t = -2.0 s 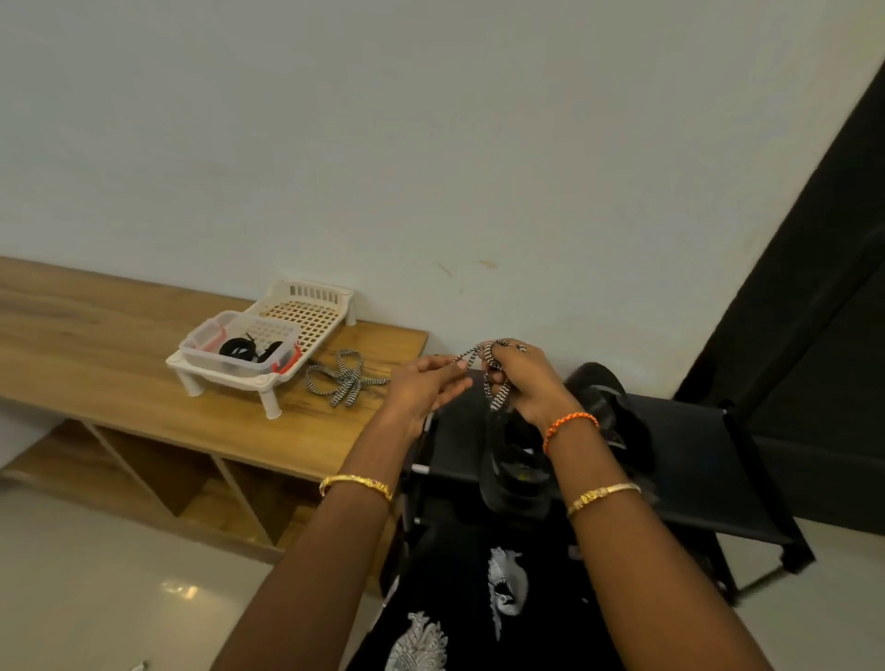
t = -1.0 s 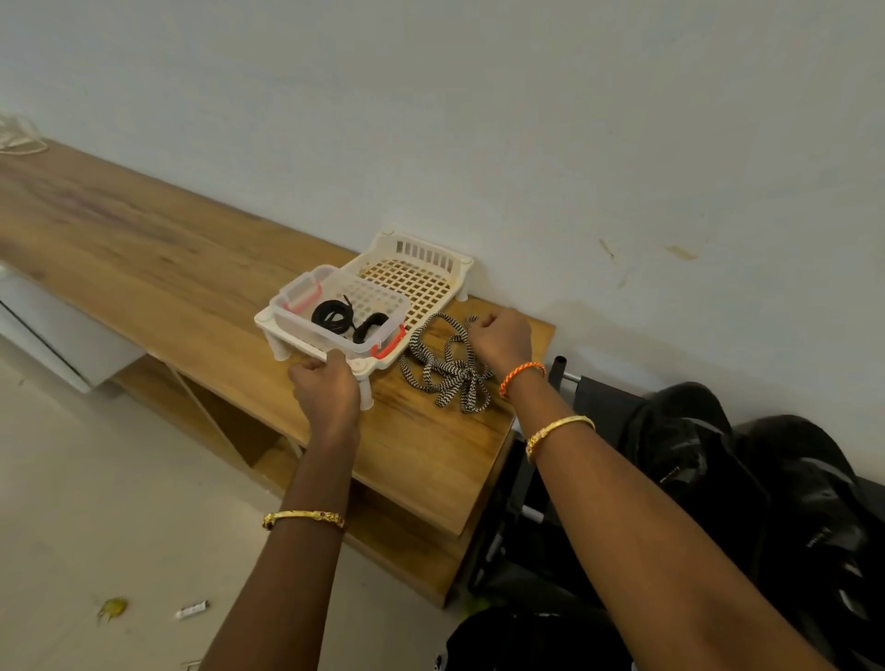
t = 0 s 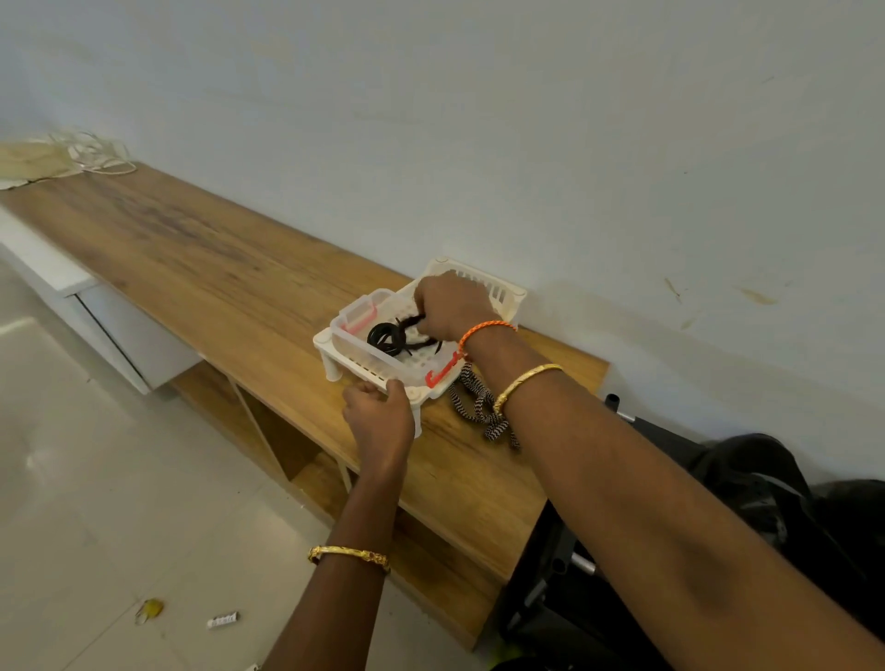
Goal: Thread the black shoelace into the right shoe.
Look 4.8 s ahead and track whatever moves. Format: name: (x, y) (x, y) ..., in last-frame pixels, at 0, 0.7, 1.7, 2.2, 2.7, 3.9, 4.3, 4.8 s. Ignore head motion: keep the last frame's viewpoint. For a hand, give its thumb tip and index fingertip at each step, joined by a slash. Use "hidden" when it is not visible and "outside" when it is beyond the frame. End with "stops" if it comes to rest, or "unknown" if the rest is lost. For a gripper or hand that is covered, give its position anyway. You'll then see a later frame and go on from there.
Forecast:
black shoelace: (416, 327) (852, 433) outside outside outside outside outside outside
black sneaker: (850, 533) (850, 533) (850, 533) (850, 533) outside outside outside outside
left hand: (392, 380)/(370, 381) (794, 519)/(830, 544) outside outside outside outside outside outside
right hand: (424, 313)/(423, 302) (854, 442)/(850, 439) outside outside outside outside outside outside

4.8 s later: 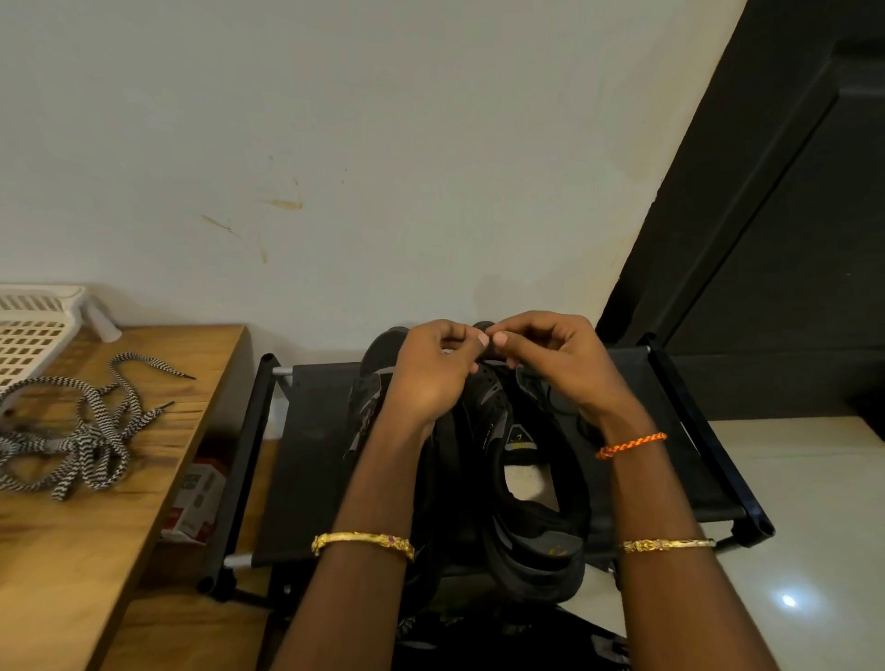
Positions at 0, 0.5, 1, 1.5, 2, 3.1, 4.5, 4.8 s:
black shoelace: (495, 351) (487, 366) (486, 368) (493, 371) (491, 372) (487, 372) (434, 359) (395, 369)
black sneaker: (376, 415) (376, 415) (376, 415) (388, 468) (315, 469) (308, 485) stops
left hand: (484, 330)/(488, 337) (458, 378)/(463, 363) (468, 372)/(472, 359) (373, 445)/(369, 379) (290, 438)/(299, 379) (474, 375)/(477, 369) (360, 346)/(364, 342) (264, 331)/(241, 315)
right hand: (498, 343)/(486, 333) (507, 361)/(504, 369) (500, 364)/(498, 367) (500, 370)/(497, 370) (498, 370)/(496, 368) (495, 376)/(489, 371) (524, 400)/(536, 373) (535, 419)/(538, 399)

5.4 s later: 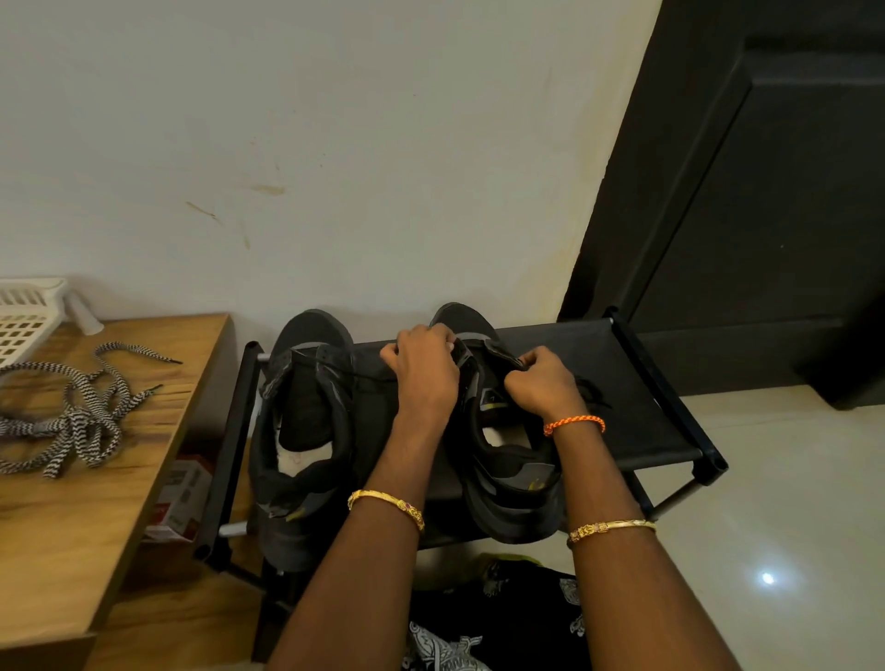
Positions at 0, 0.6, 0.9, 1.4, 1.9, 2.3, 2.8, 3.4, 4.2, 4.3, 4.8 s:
black shoelace: (459, 349) (399, 348) (468, 344) (436, 337) (484, 346) (535, 327) (491, 344) (499, 334) (575, 258) (579, 274) (476, 350)
left hand: (435, 340)/(448, 332) (315, 327)/(298, 293) (451, 346)/(459, 336) (397, 331)/(399, 325) (441, 338)/(442, 344) (430, 338)/(436, 344) (438, 335)/(438, 351) (422, 322)/(435, 324) outside (412, 12)/(467, 28) (453, 344)/(444, 346)
right hand: (512, 378)/(514, 367) (514, 376)/(517, 366) (510, 377)/(512, 368) (511, 374)/(517, 365) (505, 352)/(504, 355) (619, 284)/(612, 301) (506, 348)/(506, 347) (515, 307)/(511, 309) outside outside (494, 364)/(506, 361)

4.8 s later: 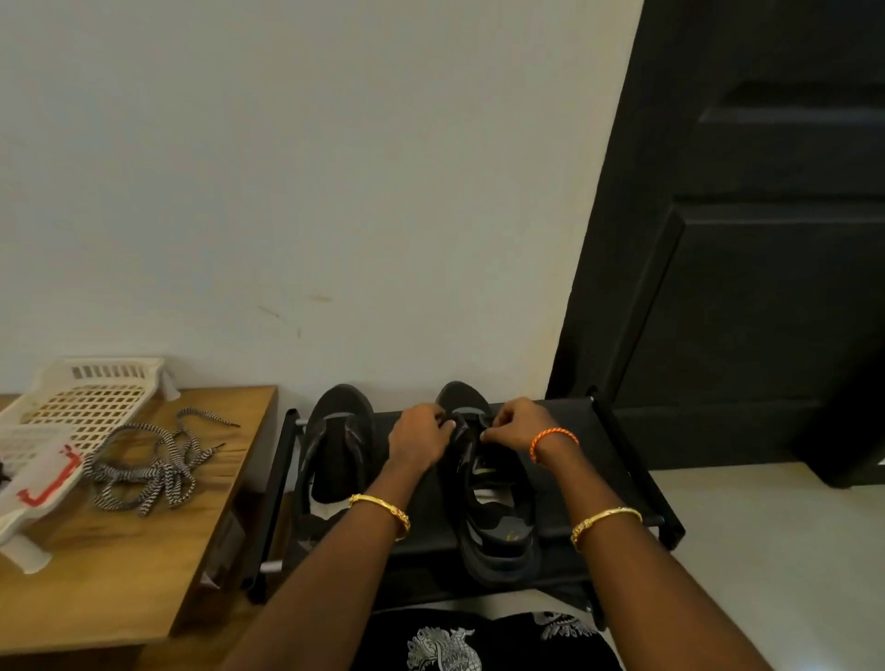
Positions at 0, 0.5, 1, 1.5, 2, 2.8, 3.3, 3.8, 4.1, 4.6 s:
black shoelace: (470, 425) (472, 420) (511, 411) (523, 260) (547, 181) (558, 159) (527, 443) (480, 414) (477, 417) (494, 429)
left hand: (452, 419)/(446, 420) (419, 417)/(416, 429) (428, 349)/(437, 354) (474, 22)/(522, 5) outside outside (445, 208)/(428, 172) (450, 418)/(442, 421) (434, 419)/(436, 434) (425, 424)/(432, 430)
right hand: (484, 436)/(494, 434) (498, 432)/(500, 436) (516, 352)/(504, 352) (590, 18)/(546, 12) outside outside (587, 170)/(572, 197) (498, 420)/(495, 415) (499, 426)/(497, 424) (512, 440)/(508, 434)

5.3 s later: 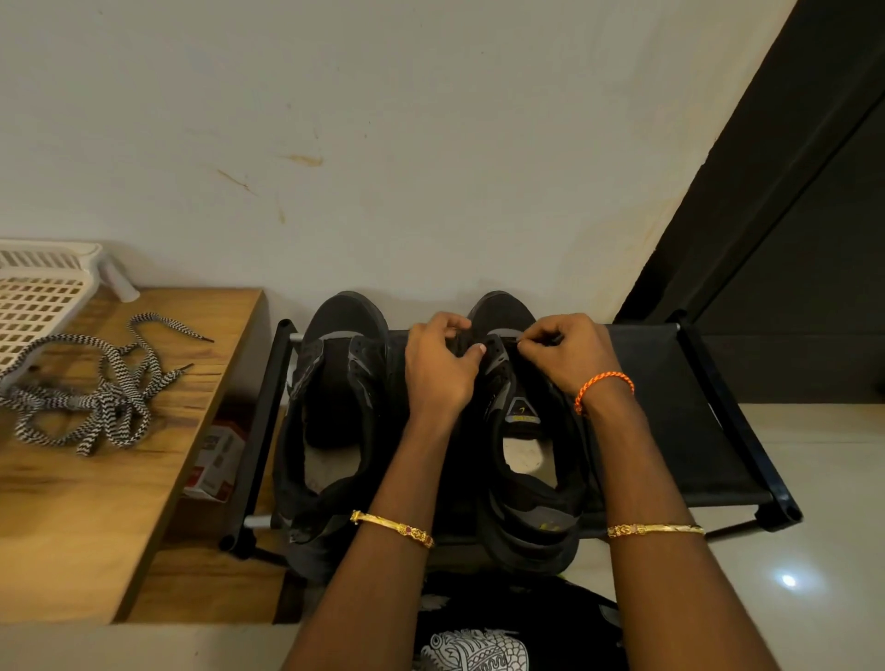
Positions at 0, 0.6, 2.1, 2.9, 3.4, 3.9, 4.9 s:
black shoelace: (509, 342) (501, 353) (508, 352) (507, 351) (454, 334) (401, 335) (399, 338)
left hand: (480, 343)/(472, 328) (485, 348)/(486, 340) (489, 343)/(491, 340) (489, 344)/(494, 332) (397, 316)/(390, 306) (492, 342)/(496, 335) (491, 343)/(500, 335)
right hand: (520, 341)/(515, 340) (507, 354)/(503, 351) (525, 369)/(537, 364) stops

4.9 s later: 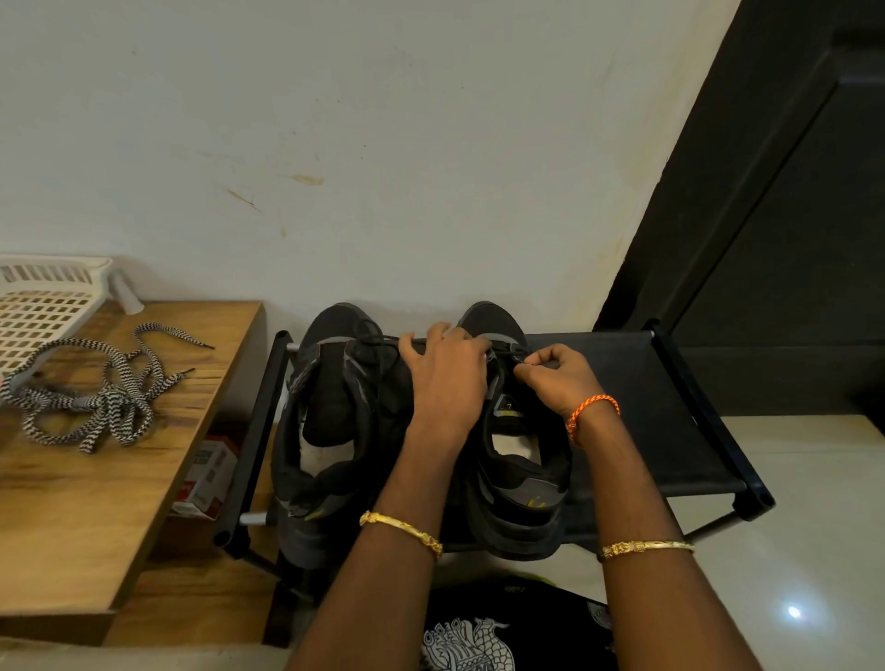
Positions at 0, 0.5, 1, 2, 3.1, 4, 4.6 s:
black shoelace: (391, 340) (459, 347) (484, 354) (459, 307) (503, 331) (519, 351) (515, 354)
left hand: (477, 343)/(486, 337) (447, 347)/(447, 357) (461, 348)/(476, 341) (324, 303)/(335, 313) (491, 307)/(494, 320) (494, 341)/(486, 339) (505, 351)/(506, 354)
right hand: (514, 369)/(523, 363) (520, 368)/(528, 366) (514, 351)/(525, 357) (608, 313)/(607, 307) (534, 308)/(542, 315) (535, 352)/(535, 354) (526, 359)/(522, 355)

